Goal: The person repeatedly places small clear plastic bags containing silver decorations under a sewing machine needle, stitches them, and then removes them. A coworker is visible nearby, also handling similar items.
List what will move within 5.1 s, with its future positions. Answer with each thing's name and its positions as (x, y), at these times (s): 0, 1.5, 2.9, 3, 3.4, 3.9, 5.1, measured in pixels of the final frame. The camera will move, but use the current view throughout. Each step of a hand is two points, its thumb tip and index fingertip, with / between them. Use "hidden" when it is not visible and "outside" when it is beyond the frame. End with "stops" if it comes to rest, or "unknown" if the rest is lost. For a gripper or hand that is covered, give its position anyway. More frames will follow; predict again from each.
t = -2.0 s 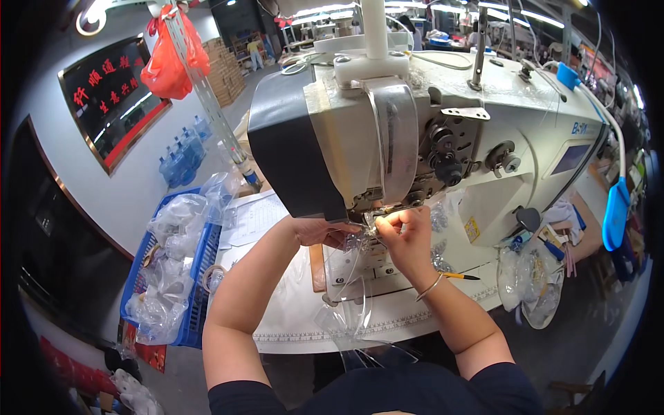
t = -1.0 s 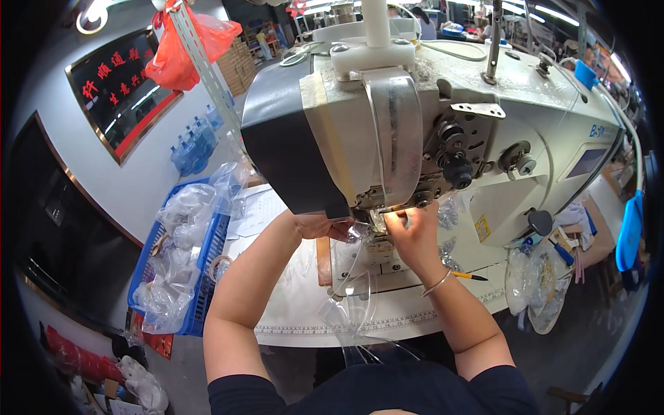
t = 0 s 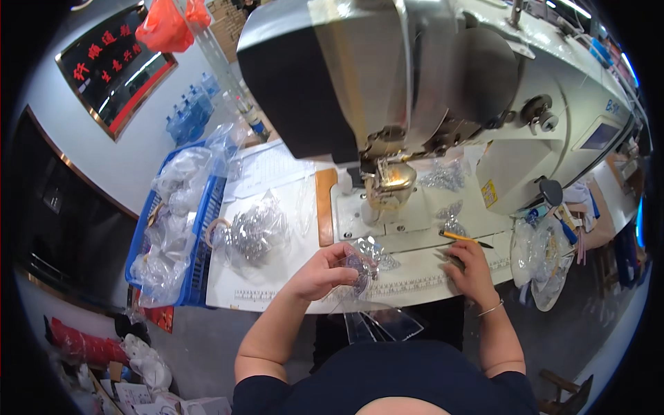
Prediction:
clear plastic piece with silver rhinestone bow: (367, 260) (355, 286) (359, 282) (363, 278) (350, 293) (348, 290) (334, 273)
green and blue thread snips: (448, 258) (389, 303) (398, 282) (398, 281) (416, 286) (358, 306) (429, 252)
left hand: (354, 273)/(361, 257) (344, 301)/(347, 307) (334, 285)/(311, 261) (339, 291)/(350, 277) (349, 312)/(356, 318) (343, 308)/(358, 317) (326, 283)/(324, 262)
right hand: (450, 264)/(452, 253) (395, 310)/(392, 297) (384, 289)/(380, 276) (389, 287)/(380, 276) (397, 294)/(397, 267) (372, 312)/(364, 301) (429, 256)/(432, 247)

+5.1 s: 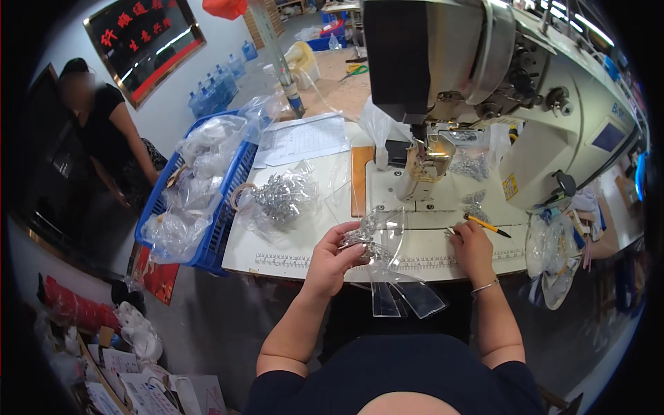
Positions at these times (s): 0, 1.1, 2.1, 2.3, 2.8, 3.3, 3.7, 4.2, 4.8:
clear plastic piece with silver rhinestone bow: (368, 239) (385, 230) (397, 235) (396, 236) (396, 237) (384, 234) (383, 238) stops
green and blue thread snips: (454, 233) (470, 239) stops
left hand: (361, 247)/(359, 227) (373, 242)/(374, 218) (382, 237)/(398, 219) (381, 238)/(396, 219) (384, 241)/(394, 220) (376, 242)/(376, 226) (376, 243)/(376, 227) (381, 245)/(380, 229) (383, 248)/(384, 230)
right hand: (453, 238)/(456, 231) (430, 215)/(440, 200) (396, 222)/(400, 218) (394, 222)/(400, 219) (393, 223)/(398, 218) (417, 223)/(410, 225) (414, 228)/(409, 228) (405, 225)/(403, 211) (383, 232)/(385, 220)

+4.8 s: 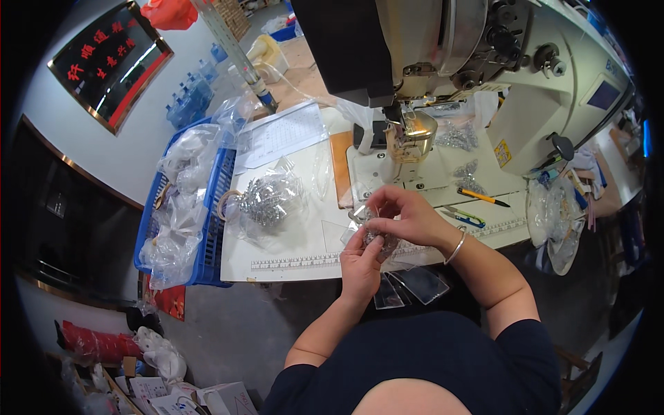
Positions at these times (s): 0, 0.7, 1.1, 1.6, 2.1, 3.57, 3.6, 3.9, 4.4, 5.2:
clear plastic piece with silver rhinestone bow: (376, 230) (376, 224) (371, 215) (383, 220) (395, 232) (403, 143) (403, 144) (403, 143) (402, 144) (385, 133)
left hand: (377, 238)/(376, 218) (376, 236)/(371, 224) (374, 240)/(383, 232) (384, 239)/(390, 232) (394, 237)/(391, 194) (391, 134)/(393, 116) (391, 134)/(393, 115) (381, 131)/(384, 113) (381, 132)/(384, 116) (382, 108)/(383, 99)
right hand: (372, 223)/(374, 210) (384, 231)/(386, 222) (414, 254)/(395, 236) (409, 230)/(399, 230) (411, 221)/(413, 223) (413, 123)/(419, 120) (414, 124)/(420, 122) (414, 123)/(427, 129) (414, 121)/(420, 125) (458, 145)/(460, 137)

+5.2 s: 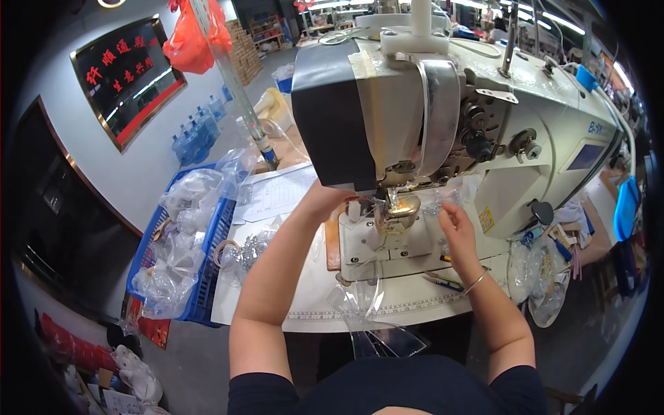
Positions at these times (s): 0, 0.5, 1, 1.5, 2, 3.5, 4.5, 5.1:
clear plastic piece with silver rhinestone bow: (370, 205) (306, 211) (303, 280) (331, 294) (323, 290) (328, 290) (321, 293) (256, 250)
green and blue thread snips: (444, 281) (437, 283) (314, 285) (343, 289) (358, 278) (358, 294) (391, 284) (464, 271)
left hand: (369, 182)/(371, 172) (303, 228)/(299, 210) (307, 294)/(292, 275) (294, 306)/(304, 286) (320, 327)/(318, 295) (320, 297)/(327, 288) (315, 303)/(321, 290) (242, 249)/(241, 241)
right hand: (439, 215)/(442, 206) (449, 287)/(447, 278) (329, 285)/(327, 267) (340, 299)/(338, 269) (343, 282)/(348, 281) (369, 296)/(362, 283) (393, 286)/(393, 274) (465, 273)/(468, 260)

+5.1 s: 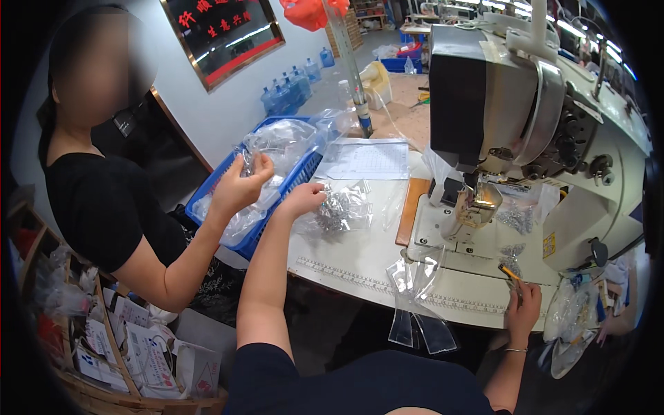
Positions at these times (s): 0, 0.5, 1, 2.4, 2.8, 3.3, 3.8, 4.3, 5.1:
clear plastic strip: (413, 278) (420, 277) (421, 282) (419, 282) (433, 268) (434, 269) (432, 278) (421, 267) (418, 265)
silver rhinestone bow: (511, 257) (511, 257) (511, 257) (511, 257) (511, 257) (513, 251) (444, 287) (420, 276) (417, 279)
left hand: (324, 199)/(325, 192) (422, 302)/(417, 270) (423, 308)/(421, 286) (414, 304)/(412, 266) (414, 322)/(431, 292) (394, 268)/(401, 248) (416, 293)/(428, 282) (402, 285)/(402, 278) (402, 286)/(400, 279)
right hand: (516, 295)/(523, 282) (463, 316)/(467, 307) (428, 329)/(439, 313) (445, 271)/(445, 268) (468, 282)/(467, 275) (506, 262)/(518, 257) (448, 289)/(449, 291) (422, 284)/(418, 282) (421, 288)/(417, 287)

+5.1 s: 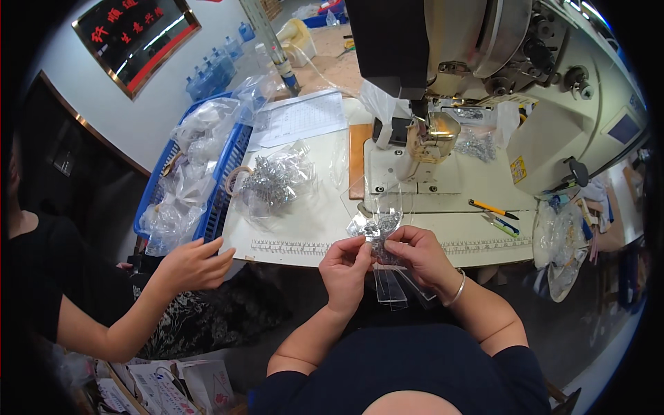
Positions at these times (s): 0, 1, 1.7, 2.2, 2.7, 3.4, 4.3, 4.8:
clear plastic strip: (378, 221) (383, 222) (386, 222) (385, 222) (384, 224) (383, 232) (385, 227) (390, 226)
silver rhinestone bow: (382, 234) (385, 239) (387, 238) (386, 249) (387, 248) (389, 256) (400, 263) (389, 252)
left hand: (367, 245)/(362, 239) (375, 247)/(356, 231) (382, 250)/(371, 228) (367, 245)/(380, 228) (376, 256)/(379, 229) (369, 253)/(373, 244) (393, 257)/(391, 251) (378, 242)/(382, 232)
right hand: (389, 243)/(384, 243) (393, 244)/(390, 244) (394, 251)/(396, 247) (403, 250)/(409, 246) (403, 254)/(408, 247) (404, 263)/(407, 253) (411, 255)/(415, 239) (464, 222)/(462, 210)

